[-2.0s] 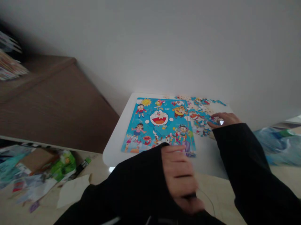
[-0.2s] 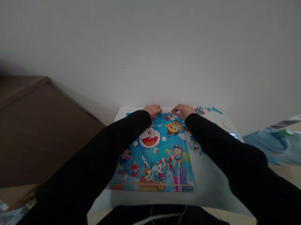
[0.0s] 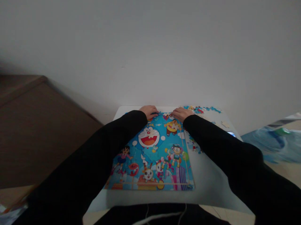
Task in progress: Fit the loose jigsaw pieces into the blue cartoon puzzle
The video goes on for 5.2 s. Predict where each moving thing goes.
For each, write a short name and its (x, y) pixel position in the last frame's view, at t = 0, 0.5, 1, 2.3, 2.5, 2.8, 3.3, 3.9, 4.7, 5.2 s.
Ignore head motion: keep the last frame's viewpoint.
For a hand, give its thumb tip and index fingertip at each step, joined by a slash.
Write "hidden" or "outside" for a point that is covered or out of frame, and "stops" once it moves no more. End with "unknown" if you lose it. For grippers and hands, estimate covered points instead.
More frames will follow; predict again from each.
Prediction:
blue jigsaw piece: (158, 112) (156, 113) (152, 127) (116, 168) (123, 141) (128, 137) (126, 139) (128, 139) stops
left hand: (157, 115)/(158, 114) (157, 116)/(158, 110) (155, 133)/(154, 128) (118, 171)/(118, 161) (119, 144)/(119, 139) (126, 141)/(127, 137) (123, 139)/(124, 138) (126, 144)/(129, 140) (126, 145)/(130, 138) (125, 143)/(130, 137)
right hand: (173, 115)/(171, 115) (179, 114)/(176, 114) (182, 121)/(176, 113) (140, 164)/(139, 153) (130, 142)/(129, 136) (131, 140)/(131, 133) (129, 140)/(128, 134) (132, 141)/(133, 136) stops

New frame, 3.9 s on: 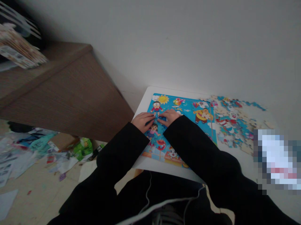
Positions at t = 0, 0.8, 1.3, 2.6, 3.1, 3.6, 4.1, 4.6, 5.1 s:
orange and blue jigsaw piece: hidden hidden hidden hidden hidden (224, 101) (228, 102) (207, 109) (206, 111)
left hand: (154, 120)/(156, 118) (154, 122)/(157, 117) (153, 120)/(156, 116) (154, 120)/(154, 113) (154, 120)/(154, 113) (154, 120)/(155, 113) (184, 116)/(186, 110) (202, 119)/(202, 116) (199, 114)/(202, 110)

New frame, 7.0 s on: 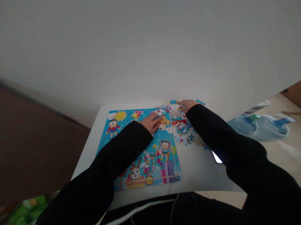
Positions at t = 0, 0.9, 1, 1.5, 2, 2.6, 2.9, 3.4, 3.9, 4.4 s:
yellow patterned jigsaw piece: hidden (182, 107) (182, 105) (184, 103) (157, 122) (155, 121) stops
left hand: (160, 123)/(162, 117) (159, 123)/(161, 117) (159, 124)/(161, 117) (154, 120)/(158, 115) (148, 116)/(152, 115) (151, 120)/(153, 119) (151, 120)/(153, 119) (151, 121)/(152, 120) (152, 124)/(153, 121) (151, 126)/(152, 118)
right hand: (179, 107)/(175, 103) (179, 112)/(179, 108) (179, 109)/(179, 104) (181, 108)/(180, 104) (156, 126)/(155, 123) (155, 125)/(154, 120) (154, 125)/(153, 121) (153, 123)/(154, 123) (154, 122)/(155, 121) (154, 124)/(155, 119)

